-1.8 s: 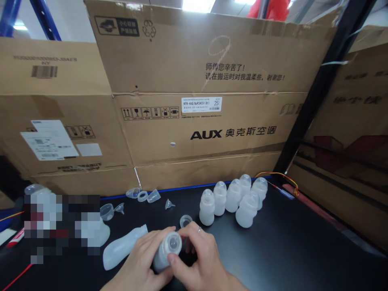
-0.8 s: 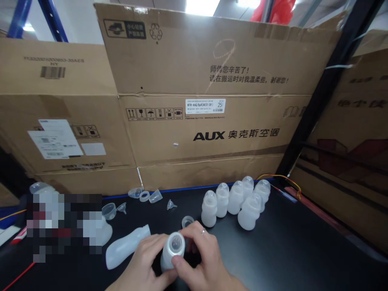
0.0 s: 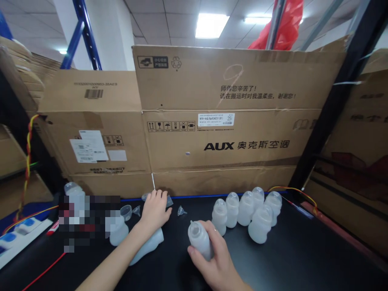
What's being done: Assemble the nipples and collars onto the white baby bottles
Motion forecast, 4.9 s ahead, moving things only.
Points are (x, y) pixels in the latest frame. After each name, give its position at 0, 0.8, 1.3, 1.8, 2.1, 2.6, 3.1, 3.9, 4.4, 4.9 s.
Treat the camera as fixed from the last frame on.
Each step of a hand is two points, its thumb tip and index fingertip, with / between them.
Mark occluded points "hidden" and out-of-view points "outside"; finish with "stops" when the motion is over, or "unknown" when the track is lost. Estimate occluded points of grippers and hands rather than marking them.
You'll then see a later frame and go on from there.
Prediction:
white baby bottle with nipple: (201, 241) (192, 254) (192, 258) (193, 262) (209, 252) (206, 257) (210, 257) (230, 242) stops
clear dome cap: (168, 201) (169, 239) (175, 244) (180, 249) (194, 233) (215, 235) (212, 239) (238, 228) (234, 225) (234, 225)
translucent screw collar: (196, 231) (196, 231) (196, 231) (196, 231) (196, 231) (196, 231) (196, 231) (181, 238) (176, 236) (176, 228)
left hand: (168, 207)/(168, 197) (171, 249)/(176, 230) unknown
right hand: (193, 249)/(193, 231) (183, 266)/(182, 239) unknown

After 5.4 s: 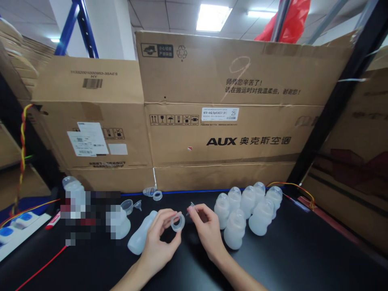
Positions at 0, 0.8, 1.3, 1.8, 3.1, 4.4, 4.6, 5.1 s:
translucent screw collar: (178, 221) (176, 223) (179, 232) (179, 231) (183, 230) hidden hidden (183, 226)
clear silicone nipple: (191, 210) (176, 224) (178, 232) (174, 233) (188, 229) hidden hidden (188, 222)
slim white baby bottle: (141, 234) (141, 234) (141, 234) (141, 234) (170, 236) (175, 243) (178, 239) (172, 234)
left hand: (178, 228)/(177, 216) (179, 233)/(177, 218) (177, 236)/(183, 232) (187, 243)/(184, 229) (183, 241)/(184, 229) (181, 247)/(188, 229) (180, 241)/(186, 226) (187, 239)/(185, 226)
right hand: (190, 208)/(189, 214) (181, 235)/(170, 234) (174, 244)/(167, 240) (179, 233)/(177, 247) (177, 236)/(188, 245) (181, 225)/(196, 246) (182, 222)/(195, 242) (179, 230)/(186, 228)

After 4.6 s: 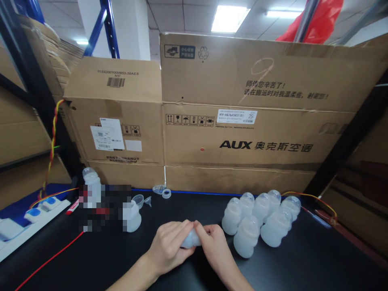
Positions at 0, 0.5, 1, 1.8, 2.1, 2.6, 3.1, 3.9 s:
translucent screw collar: hidden (195, 226) (200, 229) (204, 220) (203, 221) (200, 223) (197, 223) (189, 226)
clear silicone nipple: hidden (200, 223) (205, 228) (204, 218) (203, 218) (200, 221) (197, 221) (189, 220)
slim white baby bottle: (190, 238) (183, 232) (190, 234) (200, 234) (199, 235) (198, 235) (196, 233) (190, 236)
clear dome cap: (138, 202) (138, 202) (138, 202) (138, 202) (142, 205) (158, 209) (176, 214) (191, 220)
left hand: (190, 240)/(197, 226) (197, 239)/(196, 225) (200, 237)/(197, 225) (167, 208)/(162, 200) (167, 209)/(161, 202) (179, 225)/(185, 209) (178, 207)/(177, 204) (192, 231)/(191, 214)
right hand: (193, 221)/(205, 243) (191, 229)/(196, 228) (194, 226)/(196, 230) (198, 220)/(199, 214) (198, 221)/(198, 213) (194, 227)/(196, 217) (191, 233)/(192, 221) (183, 235)/(184, 229)

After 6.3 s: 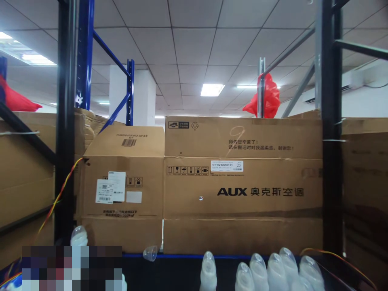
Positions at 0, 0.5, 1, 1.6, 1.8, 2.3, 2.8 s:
translucent screw collar: hidden (185, 288) outside outside outside outside outside
wide white baby bottle: (121, 284) (121, 284) (121, 284) (121, 284) (121, 284) (121, 284) (146, 287)

